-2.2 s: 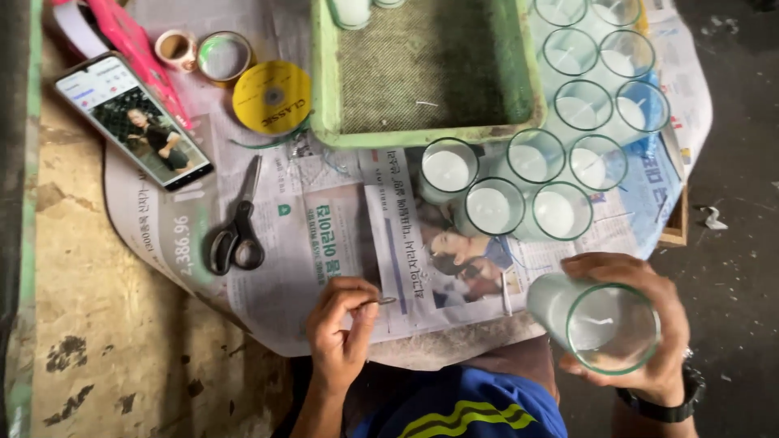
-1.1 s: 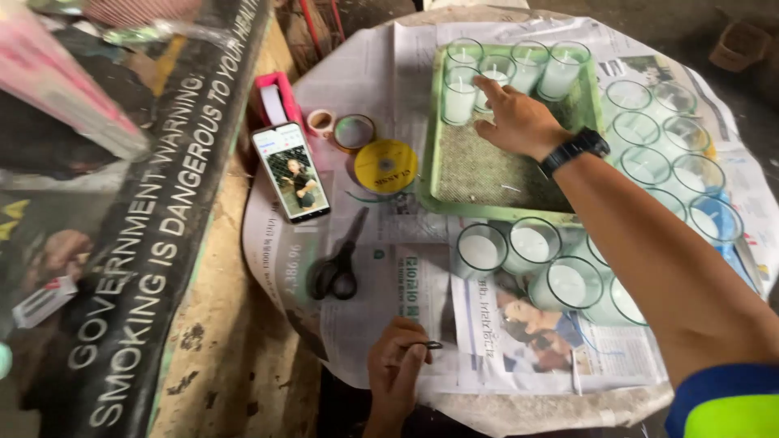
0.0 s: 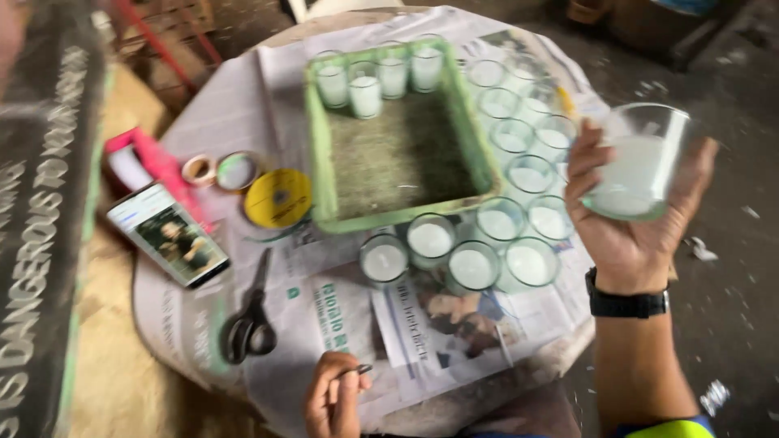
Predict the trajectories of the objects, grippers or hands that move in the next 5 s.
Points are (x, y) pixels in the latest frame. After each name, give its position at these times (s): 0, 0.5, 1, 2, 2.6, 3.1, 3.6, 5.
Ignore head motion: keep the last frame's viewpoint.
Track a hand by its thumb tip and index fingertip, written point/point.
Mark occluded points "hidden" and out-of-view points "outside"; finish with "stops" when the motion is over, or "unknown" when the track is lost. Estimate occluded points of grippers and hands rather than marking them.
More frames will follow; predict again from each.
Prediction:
small metal nail clipper: (362, 370) (369, 360) (506, 421) hidden (484, 391) stops
white candle in glass: (635, 164) (601, 310) (516, 357) (476, 361) (476, 369) stops
left hand: (350, 372)/(360, 373) (358, 367)/(366, 371) (492, 416)/(486, 407) (459, 400)/(467, 402) (478, 391)/(466, 401) (477, 392)/(466, 402) (480, 395)/(466, 409) (478, 390)/(462, 407)
right hand: (720, 156)/(616, 123) (673, 283)/(571, 250) (554, 321)/(492, 301) (474, 393)/(470, 344) (479, 393)/(469, 359) (479, 392)/(467, 361) (480, 390)/(467, 362) (484, 395)/(468, 359)

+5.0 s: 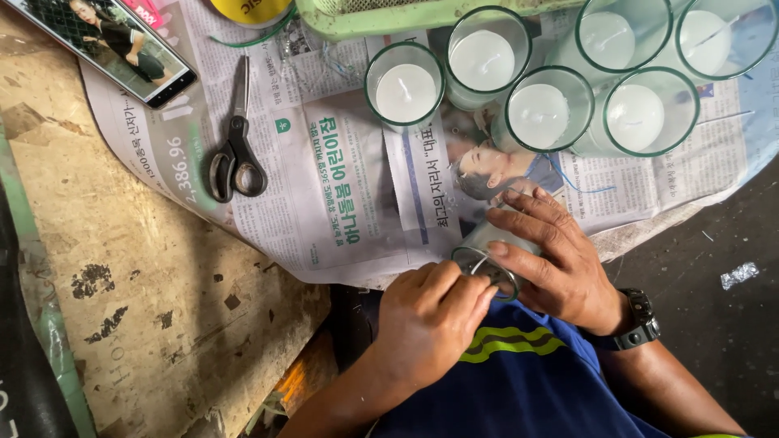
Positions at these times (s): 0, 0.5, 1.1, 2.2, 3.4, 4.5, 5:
small metal nail clipper: (497, 281) (493, 279) (468, 280) (381, 247) hidden hidden (381, 255)
white candle in glass: (494, 255) (498, 257) (512, 248) (778, 207) (315, 87) stops
white candle in glass: hidden hidden hidden hidden outside hidden (617, 225)
left hand: (495, 282)/(470, 297) (485, 276)/(463, 294) (459, 294)/(452, 280) (377, 255)/(384, 243) (375, 268)/(387, 262) (381, 260)/(389, 255) (364, 257)/(375, 251)
right hand: (501, 287)/(492, 246) (506, 286)/(501, 244) (495, 270)/(527, 216) (701, 268)/outside outside unknown

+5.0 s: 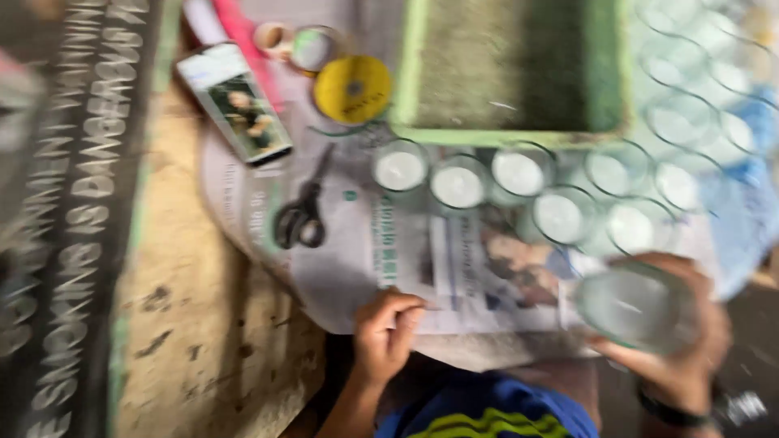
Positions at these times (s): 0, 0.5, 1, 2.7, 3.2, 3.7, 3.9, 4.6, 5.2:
white candle in glass: (631, 307) (564, 308) (482, 263) (496, 227) stops
white candle in glass: hidden hidden hidden (505, 57) (563, 174) (632, 310) (593, 310) (582, 303) (544, 310)
right hand: (594, 346)/(647, 265) (528, 344)/(571, 268) (473, 282)/(479, 227) (534, 58)/(545, 8) unknown

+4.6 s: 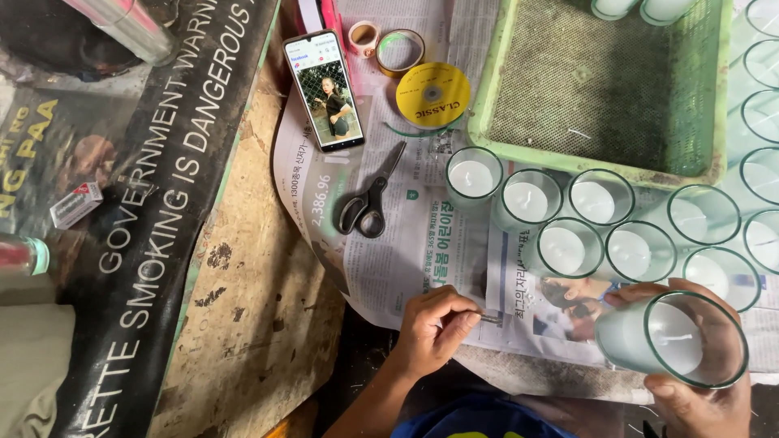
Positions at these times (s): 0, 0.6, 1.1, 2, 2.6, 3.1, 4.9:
small metal nail clipper: (489, 319) (487, 318) (483, 317) (474, 311) (464, 309) (454, 326) (442, 308)
white candle in glass: (667, 338) (626, 339) (628, 332) (605, 338) (587, 353) (519, 300) (505, 237)
white candle in glass: (613, 7) hidden hidden hidden hidden hidden outside
left hand: (478, 315)/(479, 314) (478, 315)/(479, 314) (472, 312)/(473, 316) (462, 307)/(466, 310) (452, 304)/(458, 309) (440, 317)/(451, 324) (442, 307)/(446, 308)
right hand: (656, 381)/(673, 287) (592, 373)/(630, 290) (601, 371)/(633, 285) (573, 376)/(599, 291) (548, 382)/(588, 308) (504, 329)/(512, 257) outside

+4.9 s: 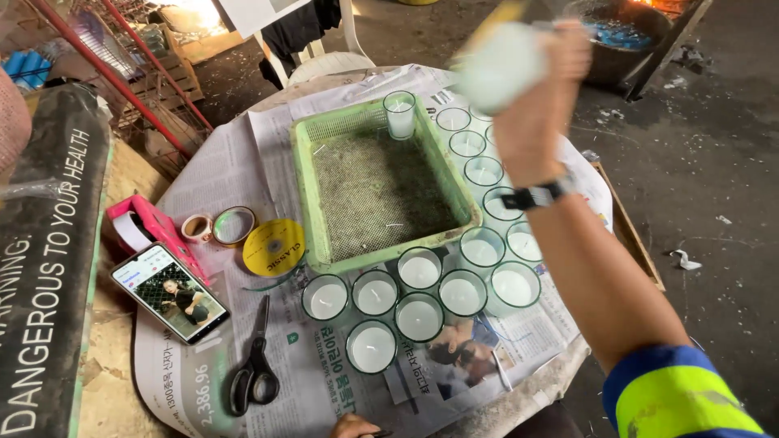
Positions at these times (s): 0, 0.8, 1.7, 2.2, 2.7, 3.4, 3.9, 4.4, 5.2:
small metal nail clipper: (380, 433) outside outside outside outside outside outside outside outside
white candle in glass: (499, 68) (542, 304) (483, 352) (456, 419) (461, 434) outside stops
left hand: (378, 432)/(385, 429) (367, 436)/outside outside outside outside outside outside outside outside
right hand: (556, 39)/(560, 24) (504, 346)/(553, 265) (461, 374)/(474, 316) outside/(422, 385) outside/(422, 396) outside/(432, 415) outside/(436, 418) stops

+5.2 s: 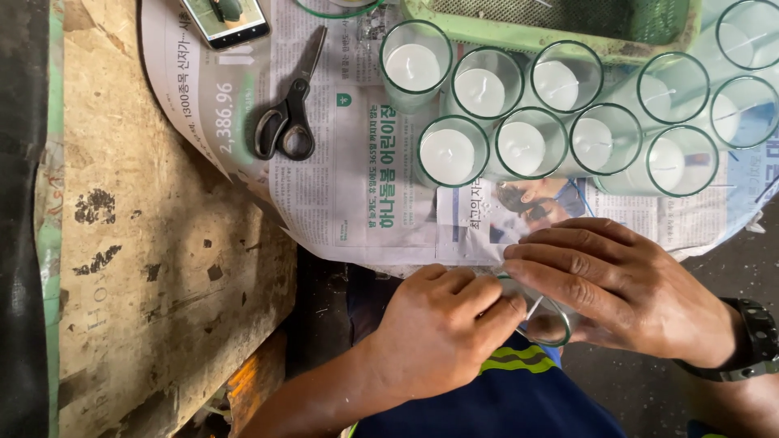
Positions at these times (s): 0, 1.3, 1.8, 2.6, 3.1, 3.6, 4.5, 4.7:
small metal nail clipper: (527, 316) (432, 232) hidden hidden hidden (449, 244) stops
white candle in glass: (536, 307) (765, 192) (348, 92) (382, 133) stops
white candle in glass: outside outside outside outside outside outside (709, 269) (684, 266)
left hand: (516, 302)/(505, 309) (421, 236)/(423, 231) (432, 252)/(435, 249) (429, 236)/(433, 248) (431, 238)/(438, 241) (434, 239)/(435, 237) stops
right hand: (545, 335)/(520, 263) (749, 252)/outside (354, 145)/(308, 55) outside outside outside (661, 314)/(754, 214) (639, 308)/(722, 212)

